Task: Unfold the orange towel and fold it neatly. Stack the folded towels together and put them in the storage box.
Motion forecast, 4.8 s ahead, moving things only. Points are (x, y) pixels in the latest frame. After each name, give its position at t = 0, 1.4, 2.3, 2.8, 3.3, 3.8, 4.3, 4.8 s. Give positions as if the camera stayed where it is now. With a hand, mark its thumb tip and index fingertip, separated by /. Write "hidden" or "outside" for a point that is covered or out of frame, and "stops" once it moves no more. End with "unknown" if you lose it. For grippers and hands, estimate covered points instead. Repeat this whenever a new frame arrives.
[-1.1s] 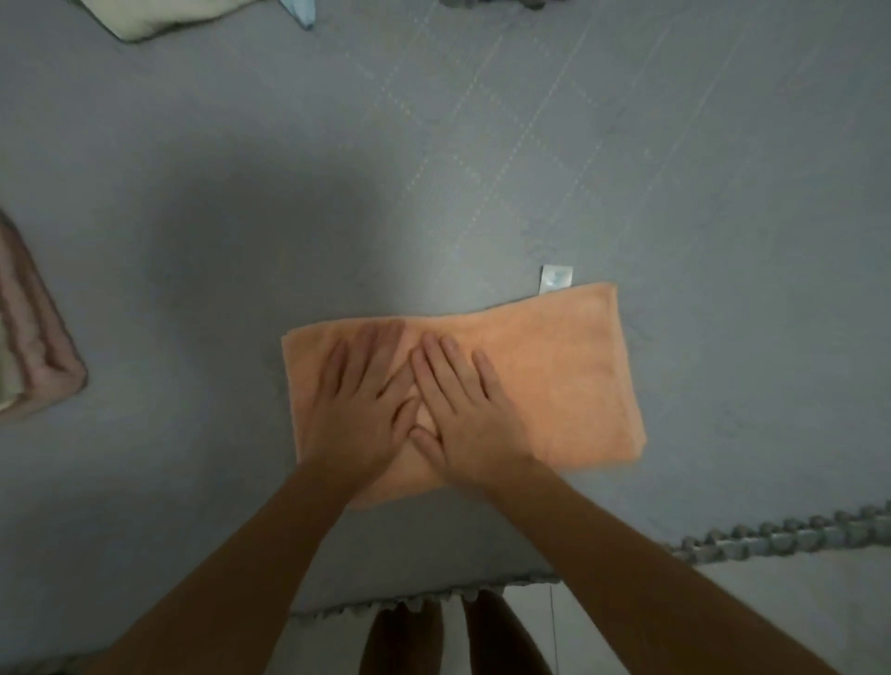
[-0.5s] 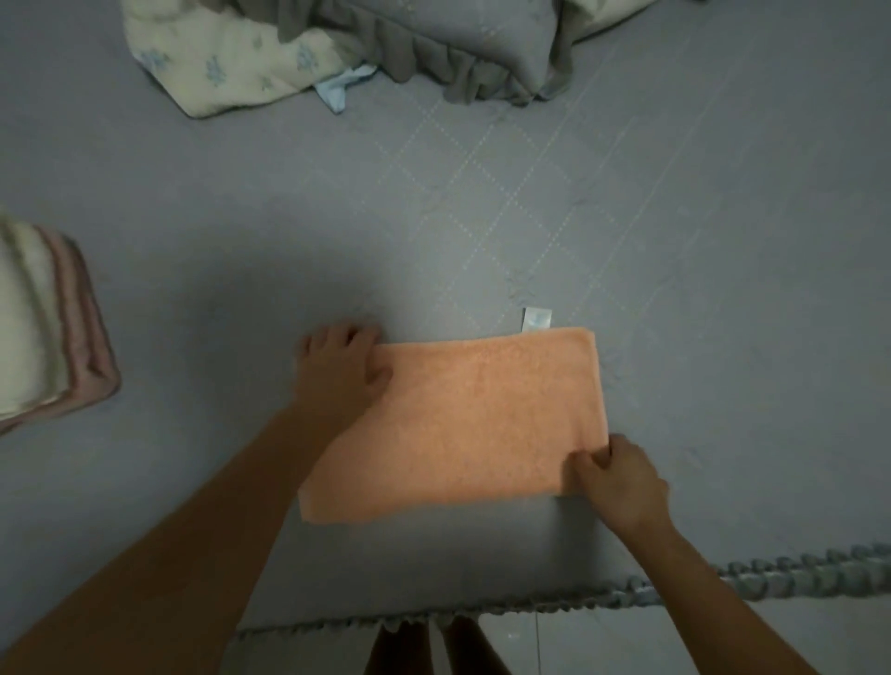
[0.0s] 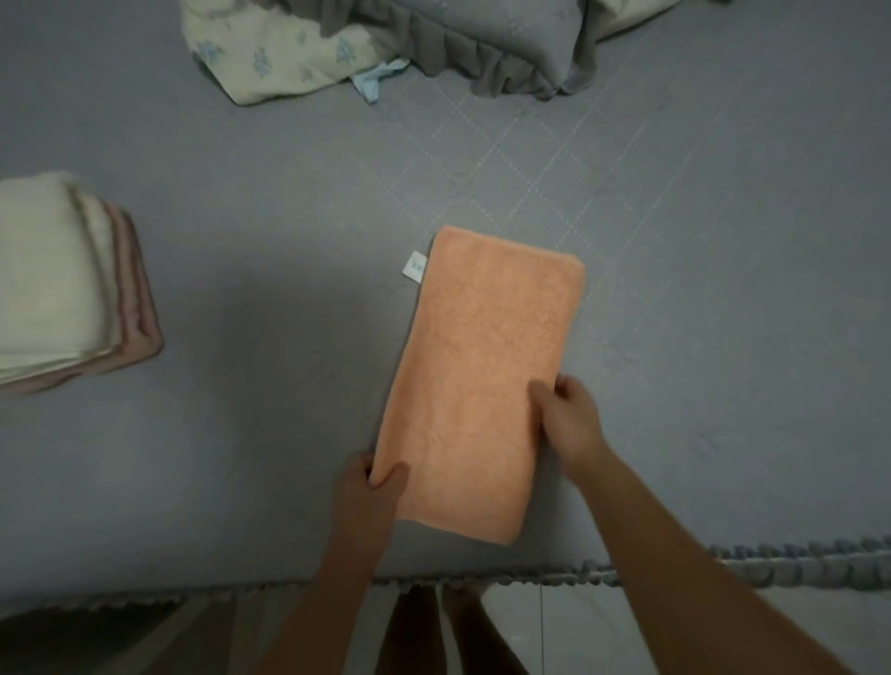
orange towel: (477, 385) (486, 366) (435, 414) outside outside outside hidden hidden
stack of folded cream and pink towels: (67, 281) (67, 281) (67, 281) (67, 281) (118, 381) (96, 415) outside outside
left hand: (405, 467)/(396, 468) (432, 323)/(402, 303) (372, 387)/(387, 393) outside outside outside unknown
right hand: (531, 387)/(535, 385) (546, 341)/(576, 331) (516, 386)/(501, 408) outside outside/(105, 263) outside/(45, 292) unknown

